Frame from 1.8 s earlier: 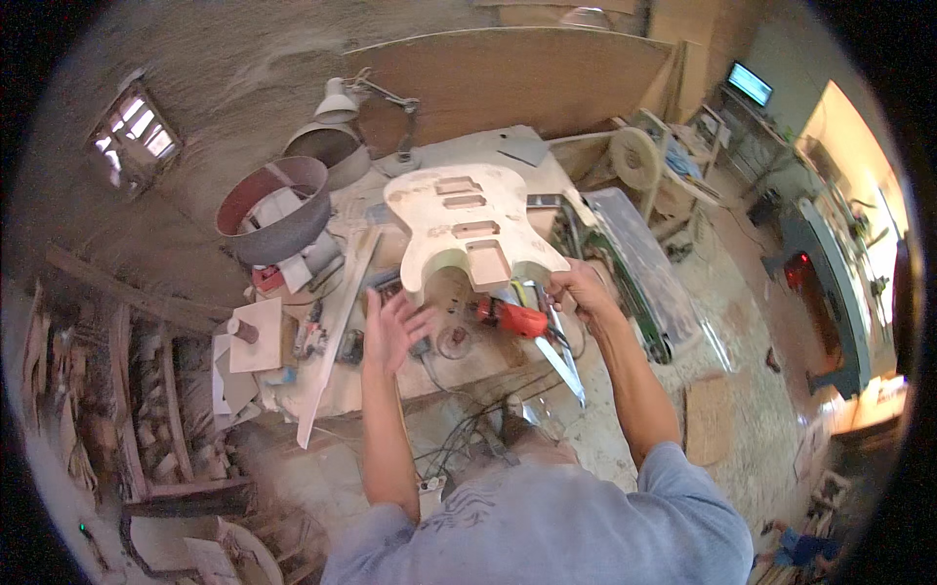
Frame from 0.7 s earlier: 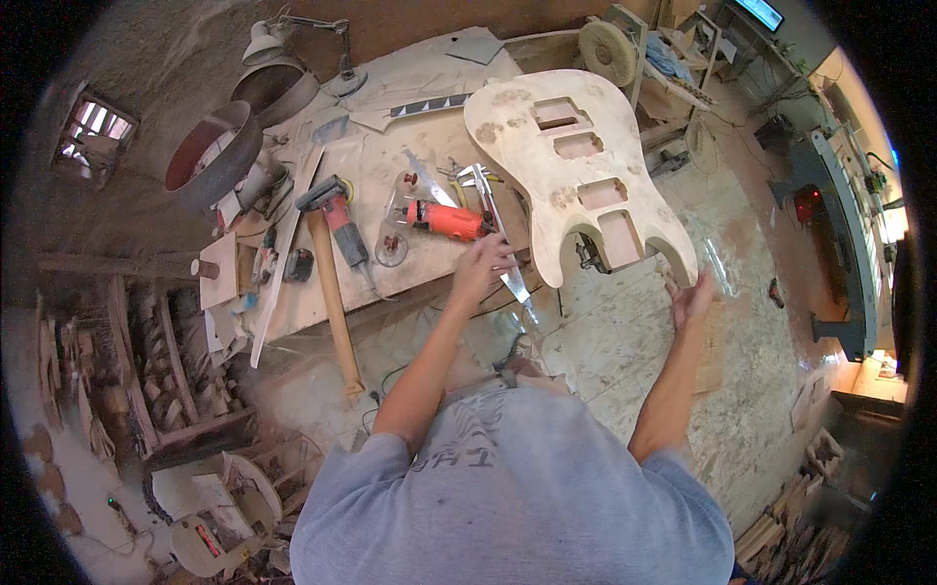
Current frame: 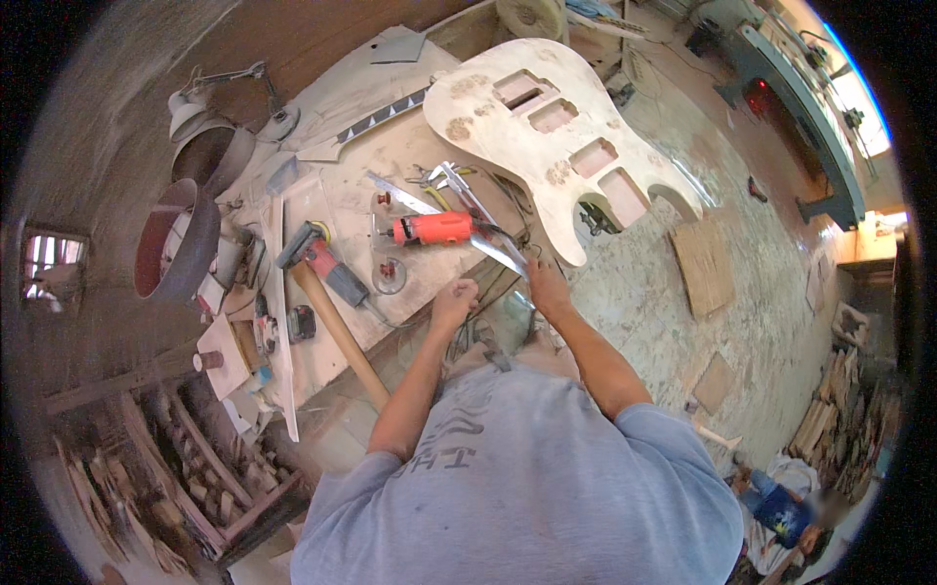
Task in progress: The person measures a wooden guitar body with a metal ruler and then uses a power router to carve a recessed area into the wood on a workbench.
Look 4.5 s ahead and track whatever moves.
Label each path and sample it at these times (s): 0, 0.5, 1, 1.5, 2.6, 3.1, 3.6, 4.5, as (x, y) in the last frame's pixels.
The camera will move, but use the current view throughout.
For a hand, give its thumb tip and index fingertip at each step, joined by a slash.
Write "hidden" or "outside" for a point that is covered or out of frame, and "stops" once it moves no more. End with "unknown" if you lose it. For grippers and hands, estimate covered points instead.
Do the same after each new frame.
long metal ruler: (471, 241) (478, 237) (492, 275) (567, 388) (630, 269) (815, 119) (746, 83) (754, 94)
left hand: (474, 284)/(474, 285) (451, 238)/(449, 244) (446, 211)/(451, 209) (447, 222)/(452, 224) (573, 255)/(582, 233) (560, 181)/(562, 170) (575, 191)/(577, 180) (585, 199)/(587, 188)
right hand: (531, 279)/(533, 264) (489, 242)/(492, 238) (498, 297)/(501, 292) (588, 415)/(593, 410) (549, 322)/(556, 307) (713, 142)/(711, 143) (691, 137)/(694, 136) (700, 142)/(706, 144)

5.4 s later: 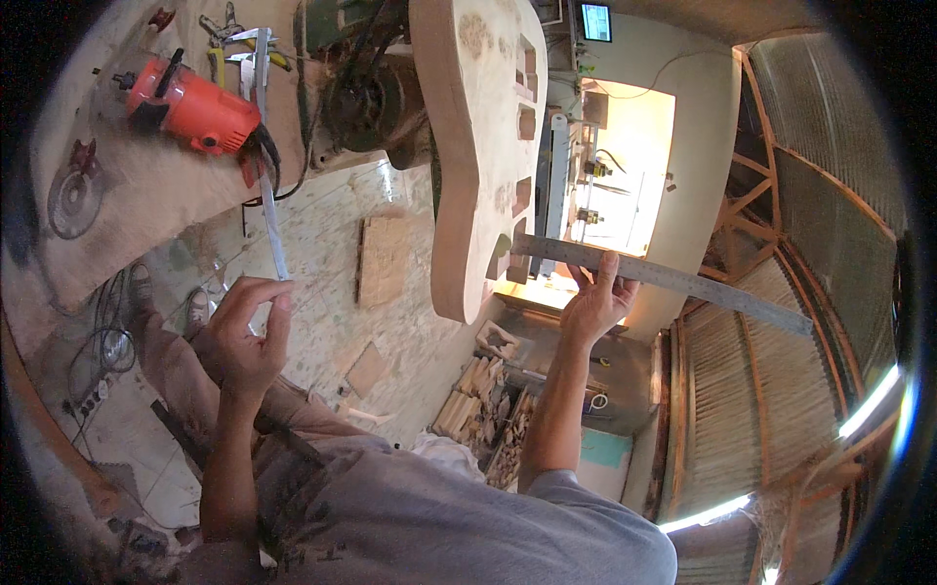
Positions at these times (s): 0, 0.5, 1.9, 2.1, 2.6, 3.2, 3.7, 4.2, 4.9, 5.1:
long metal ruler: (666, 276) (668, 277) (662, 272) (674, 276) (145, 199) (55, 226) (43, 215) (48, 218) (85, 246) (85, 246)
orange-red power router: (193, 110) (193, 110) (193, 110) (193, 110) (193, 110) (192, 109) (220, 177) (391, 386) (632, 356) (631, 283)
left hand: (280, 294)/(284, 284) (242, 314)/(246, 304) (246, 314)/(244, 303) (253, 319)/(252, 311) (123, 324)/(129, 311) (64, 258)/(79, 259) (59, 271)/(50, 263) (62, 275)/(41, 245) (399, 203)/(403, 159) (471, 218)/(488, 178)
right hand: (613, 256)/(618, 250) (615, 252)/(619, 249) (612, 252)/(614, 247) (618, 258)/(617, 250) (241, 364)/(234, 371) (208, 112)/(172, 134) (209, 153)/(194, 149) (364, 355)/(339, 339) (616, 336)/(625, 312) (609, 259)/(627, 241)

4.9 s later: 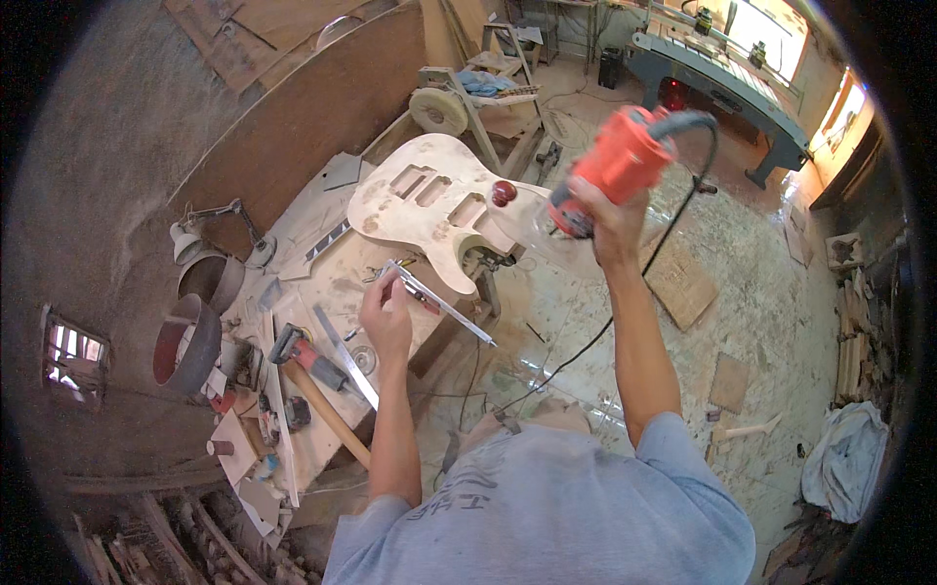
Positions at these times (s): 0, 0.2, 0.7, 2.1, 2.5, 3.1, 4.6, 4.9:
orange-red power router: (612, 171) (528, 152) (481, 153) (489, 155) (489, 159) (484, 153) stops
left hand: (398, 284)/(393, 272) (424, 260)/(416, 243) (468, 239)/(454, 217) (500, 238)/(476, 211) (500, 240)/(476, 209) (489, 244)/(474, 200) (501, 233)/(472, 187) (499, 230)/(477, 194)
right hand: (575, 184)/(597, 147) (499, 173)/(515, 136) (460, 187)/(471, 144) (463, 190)/(474, 146) (467, 195)/(477, 153) (454, 183)/(477, 143) (465, 186)/(480, 154) (465, 188)/(477, 159)

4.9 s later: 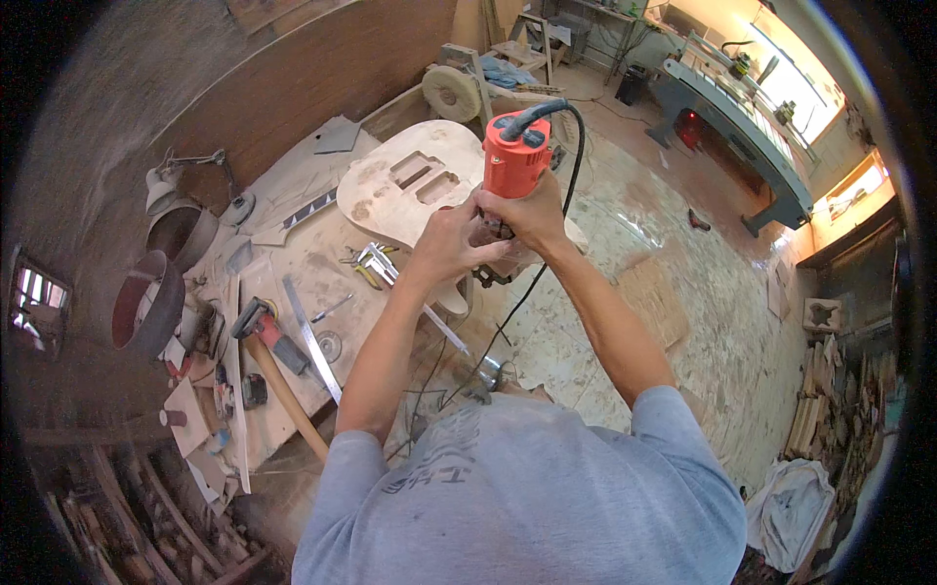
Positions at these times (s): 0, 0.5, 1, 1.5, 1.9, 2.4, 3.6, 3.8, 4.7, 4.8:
orange-red power router: (514, 165) (505, 159) (521, 166) (520, 169) (531, 179) (549, 180) (572, 191) (575, 191) (555, 176) (552, 174)
left hand: (505, 250)/(488, 204) (505, 155)/(481, 109) (544, 140)/(518, 107) (467, 232)/(462, 203) (473, 242)/(469, 210) (486, 241)/(481, 208) (501, 254)/(499, 216) (501, 253)/(499, 218) (488, 235)/(484, 198) (485, 232)/(478, 195)
right hand: (480, 199)/(498, 167) (470, 189)/(490, 146) (474, 190)/(498, 142) (483, 200)/(500, 170) (488, 208)/(507, 179) (502, 207)/(525, 159) (522, 213)/(545, 174) (523, 216)/(548, 172) (508, 202)/(526, 169) (505, 200)/(523, 165)

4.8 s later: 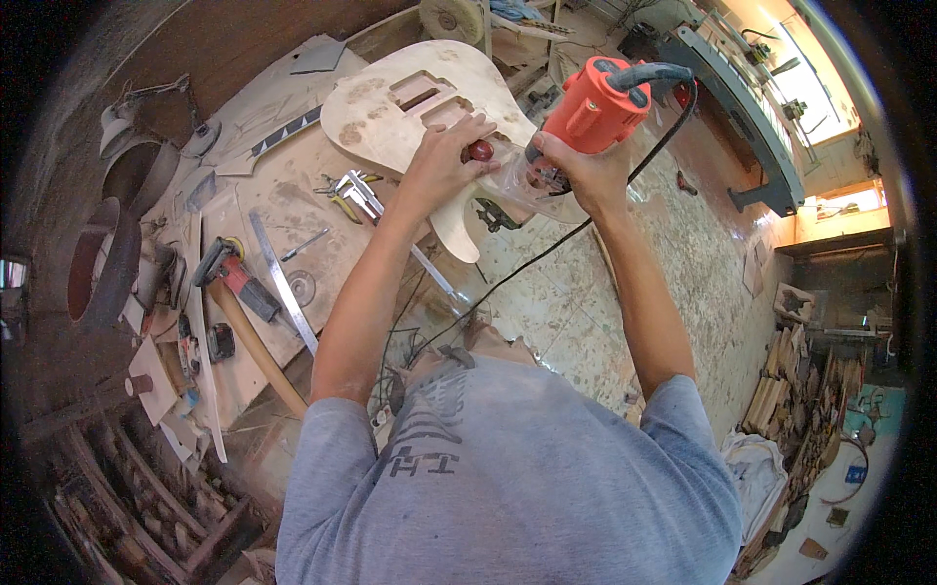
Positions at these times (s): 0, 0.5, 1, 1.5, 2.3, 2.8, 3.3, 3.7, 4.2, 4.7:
orange-red power router: (589, 117) (577, 102) (570, 95) (565, 92) (564, 94) (559, 98) (552, 102) (552, 103) (550, 104) (556, 109)
left hand: (496, 168)/(492, 125) (483, 154)/(475, 125) (477, 141)/(470, 108) (466, 144)/(458, 117) (464, 153)/(456, 124) (457, 159)/(457, 124) (447, 166)/(453, 139) (452, 164)/(456, 138) (457, 166)/(460, 128) (462, 167)/(459, 129)
right hand: (538, 137)/(560, 102) (526, 125)/(549, 85) (518, 118)/(543, 79) (513, 114)/(538, 75) (504, 119)/(533, 76) (496, 123)/(527, 78) (487, 126)/(517, 77) (483, 130)/(515, 79) (483, 132)/(512, 83) (489, 137)/(517, 87)

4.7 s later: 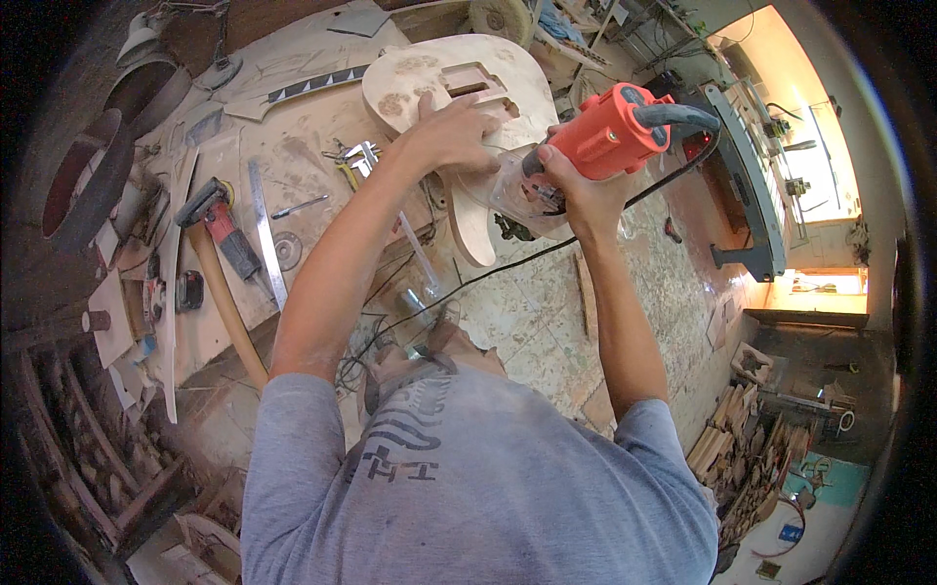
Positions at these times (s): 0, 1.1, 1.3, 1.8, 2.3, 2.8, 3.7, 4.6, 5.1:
orange-red power router: (602, 139) (726, 174) (754, 189) (713, 127) (563, 100) (548, 100) (544, 97) (557, 90) (562, 88)
left hand: (491, 168)/(494, 130) (453, 151)/(396, 133) (451, 136)/(401, 119) (426, 132)/(390, 118) (472, 176)/(449, 146) (464, 169)/(444, 146) (461, 164)/(447, 148) (476, 157)/(457, 137) (484, 155)/(462, 137)
right hand: (540, 149)/(577, 109) (679, 156)/(712, 125) (726, 172)/(742, 146) (678, 128)/(687, 95) (559, 136)/(578, 96) (536, 139)/(560, 101) (531, 133)/(552, 98) (533, 123)/(557, 84) (542, 120)/(563, 84)

